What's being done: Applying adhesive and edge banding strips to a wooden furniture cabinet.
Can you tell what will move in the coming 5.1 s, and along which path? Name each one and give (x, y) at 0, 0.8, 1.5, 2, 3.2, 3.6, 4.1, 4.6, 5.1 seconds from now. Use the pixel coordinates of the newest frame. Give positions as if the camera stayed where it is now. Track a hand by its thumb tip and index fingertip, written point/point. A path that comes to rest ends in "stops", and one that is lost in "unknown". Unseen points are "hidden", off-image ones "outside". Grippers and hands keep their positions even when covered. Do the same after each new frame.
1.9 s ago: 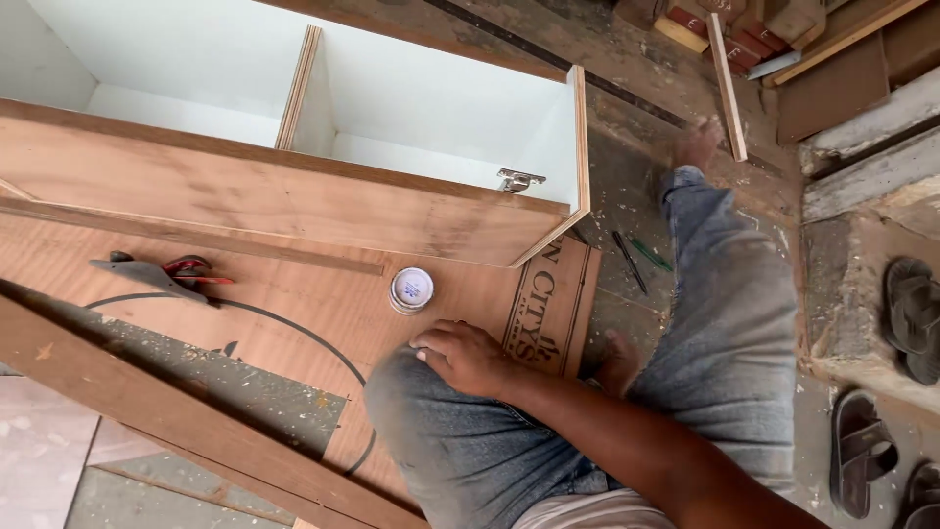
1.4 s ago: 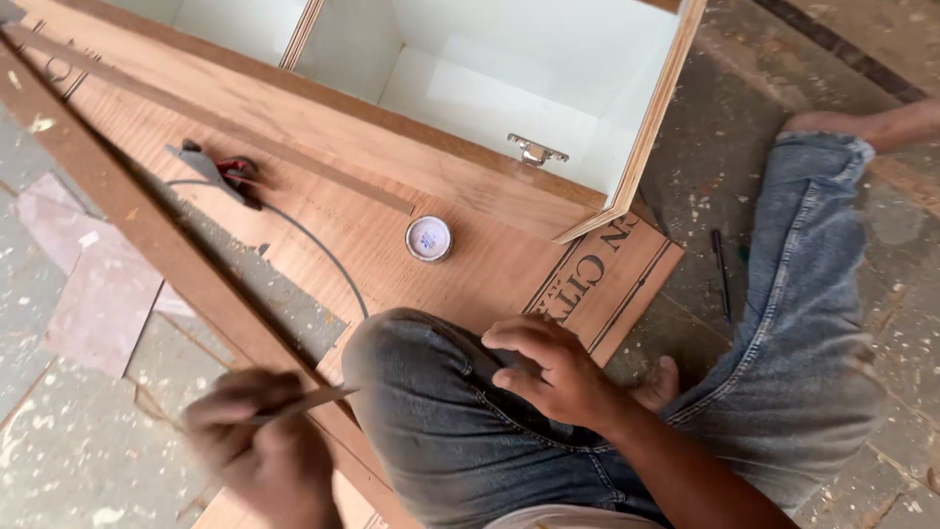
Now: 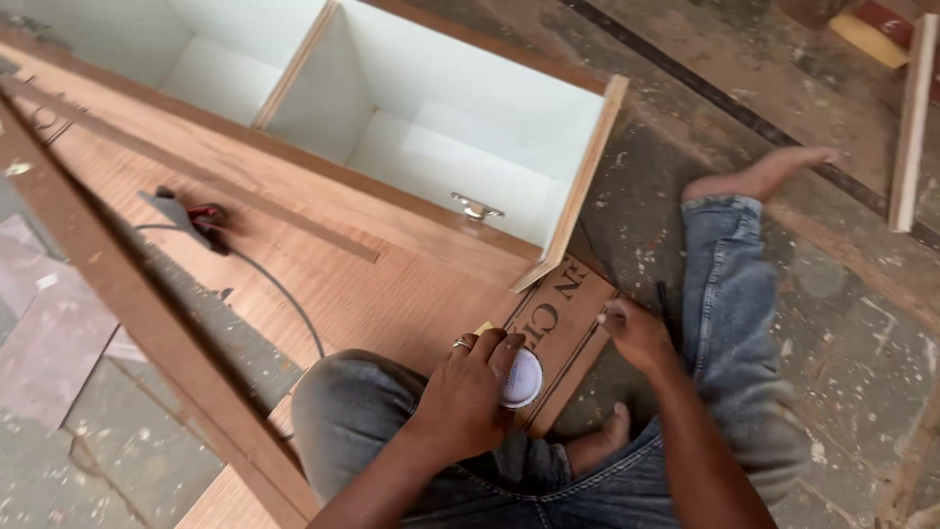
small round adhesive tin: (514, 381) (528, 323) (538, 314) (469, 306) (420, 306) (421, 310) (429, 310) (435, 306) (436, 304)
white round tin lid: (519, 378) (525, 320) (534, 308) (478, 299) (440, 301) (441, 307) (448, 306) (456, 302) (459, 300)
flat metal file: (598, 272) (618, 224) (687, 295) (722, 319) (550, 352) (553, 358) (547, 349) (549, 364) (541, 355)
small yellow-tipped laminate spreader: (486, 332) (511, 360) (485, 370) (463, 379) stops
left hand: (507, 412)/(521, 331) (504, 382)/(492, 342) (548, 349)/(509, 299) (470, 325)/(461, 281) (417, 321)/(429, 274) (418, 325)/(436, 279) (424, 322)/(441, 276) (432, 320)/(447, 274) (434, 327)/(448, 276)
right hand: (601, 313)/(610, 303) (634, 265)/(626, 268) (693, 324)/(669, 307) (699, 346)/(685, 326) (500, 344)/(495, 307) (507, 351)/(491, 316) (508, 351)/(503, 312) (515, 364)/(513, 326) (511, 358)/(513, 321)

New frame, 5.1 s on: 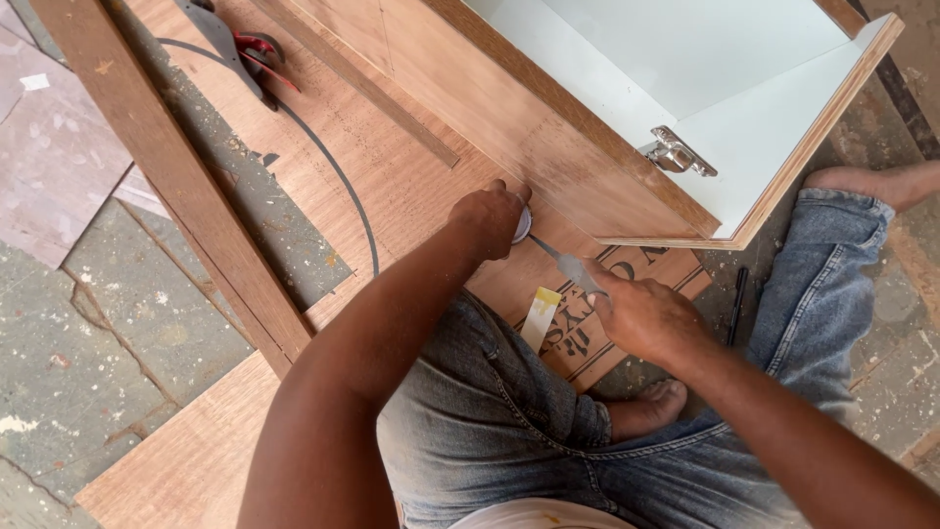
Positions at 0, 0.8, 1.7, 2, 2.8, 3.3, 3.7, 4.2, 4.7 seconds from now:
small round adhesive tin: (515, 228) (505, 237) (447, 276) (414, 332) (419, 341) (422, 346) (422, 350) (543, 348) (605, 309)
white round tin lid: (520, 225) (509, 235) (453, 273) (418, 328) (423, 337) (427, 342) (425, 346) (540, 341) (625, 320)
flat metal file: (624, 309) (614, 313) (550, 367) (532, 412) (530, 383) (550, 353) (595, 296) (694, 334) (694, 334)
left hand: (496, 251)/(520, 196) (485, 253)/(507, 206) (451, 303)/(435, 230) (429, 363)/(388, 278) (434, 373)/(400, 290) (435, 380)/(404, 295) (446, 378)/(399, 302) (583, 421)/(547, 310) (655, 328)/(643, 292)
right hand: (592, 305)/(595, 263) (594, 309)/(588, 274) (530, 364)/(534, 304) (515, 400)/(508, 338) (520, 376)/(506, 312) (529, 354)/(528, 307) (563, 294)/(569, 268) (580, 300)/(515, 287) (621, 253)/(581, 243)

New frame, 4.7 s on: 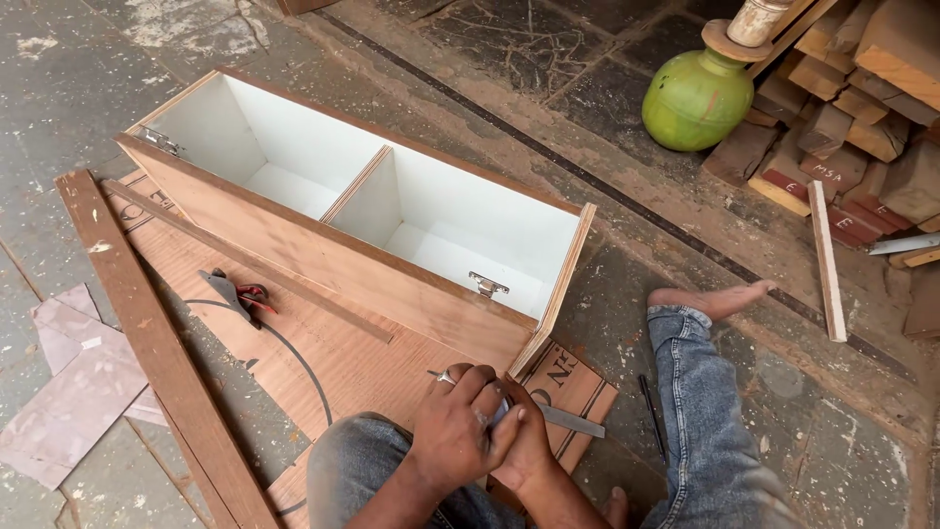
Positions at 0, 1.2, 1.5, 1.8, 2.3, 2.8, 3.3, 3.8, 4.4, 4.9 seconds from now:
small round adhesive tin: (499, 419) (513, 453) (511, 470) (510, 461) (509, 431) (514, 440) (463, 415) (477, 423) (458, 419) (445, 420)
white round tin lid: (496, 413) (508, 444) (507, 457) (506, 454) (468, 423) (455, 423) (444, 394) (456, 399) (443, 391) (426, 386)
left hand: (518, 414)/(503, 390) (515, 456)/(510, 432) (518, 466)/(509, 446) (525, 467)/(509, 447) (460, 427)/(466, 390) (419, 399)/(444, 381) (409, 378)/(426, 377) (467, 400)/(456, 374) (452, 404)/(452, 378) (421, 356)/(422, 393)
right hand: (512, 381)/(483, 380) (510, 435)/(478, 437) (520, 417)/(493, 424) (521, 402)/(484, 417) (538, 389)/(502, 388) (535, 393)/(497, 387) (497, 396)/(479, 395) (466, 439)/(474, 400) (443, 443)/(464, 394) (431, 445)/(456, 393)

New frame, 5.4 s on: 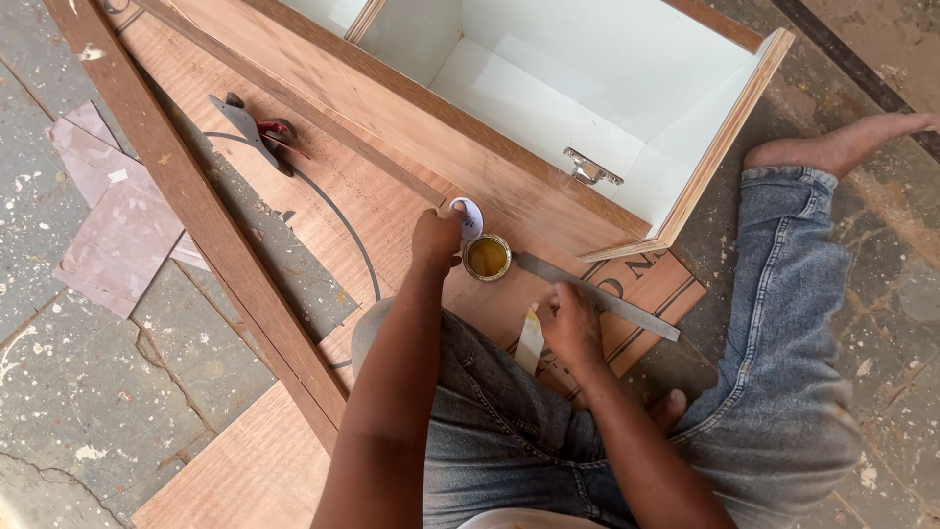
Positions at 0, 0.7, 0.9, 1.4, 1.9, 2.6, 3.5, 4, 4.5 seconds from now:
small round adhesive tin: (486, 257) (499, 258) (500, 265) (503, 281) (528, 274) (523, 273) (532, 266) stops
white round tin lid: (466, 219) (500, 247) (498, 246) (495, 252) (512, 244) (497, 246) (508, 237) (511, 230) (511, 230)
small yellow-tipped laminate spreader: (530, 339) (542, 324) (551, 321) (540, 289) (566, 285) (558, 288) (590, 316) (592, 317) (608, 316)
left hand: (460, 209)/(438, 214) (518, 265)/(487, 209) (508, 258)/(482, 221) (511, 254)/(493, 225) (518, 224)/(510, 224) (480, 243)/(470, 242) (507, 229)/(495, 231) (563, 286)/(578, 269) (581, 303)/(574, 291)
right hand: (528, 307)/(549, 293) (537, 325)/(547, 320) (544, 304)/(548, 298) (515, 305)/(529, 271) (533, 297)/(554, 265) (528, 293)/(549, 268) (577, 311)/(567, 292) (575, 325)/(603, 276) (577, 325)/(602, 293)

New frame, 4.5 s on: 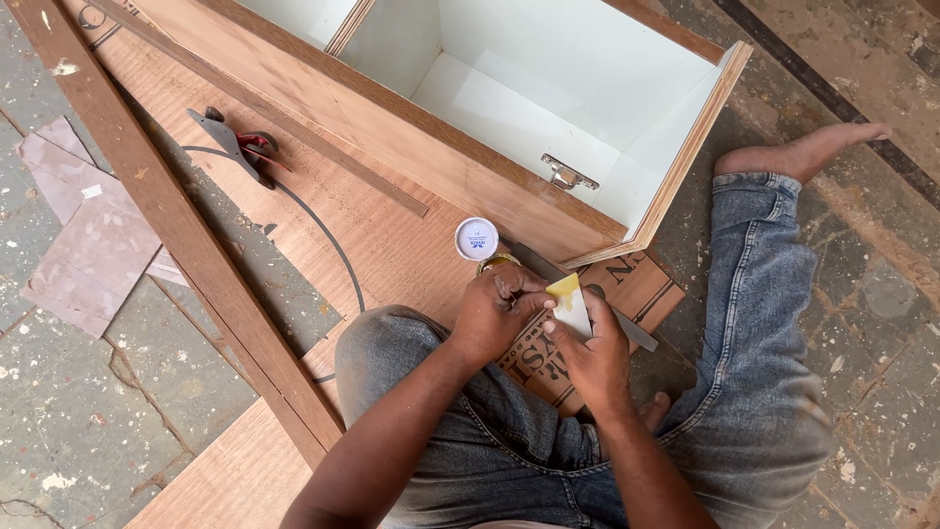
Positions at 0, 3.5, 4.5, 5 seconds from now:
small yellow-tipped laminate spreader: (570, 306) hidden (549, 288) (533, 273)
long brown edge banding strip: (332, 69) (520, 314) (532, 361) (536, 358)
left hand: (551, 301)/(544, 289) (518, 299)/(531, 273) (491, 290)/(491, 289) (497, 287)/(494, 282)

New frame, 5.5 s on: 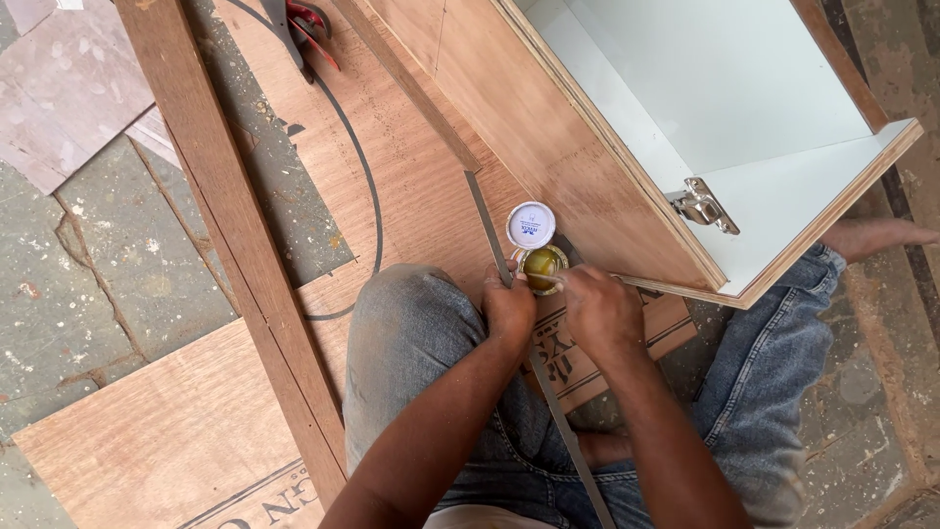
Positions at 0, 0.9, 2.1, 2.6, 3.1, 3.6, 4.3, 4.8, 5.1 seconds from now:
small yellow-tipped laminate spreader: (555, 275) (558, 261) (550, 259) (554, 278) (551, 281) (547, 271) (552, 266) (554, 280) (566, 259)

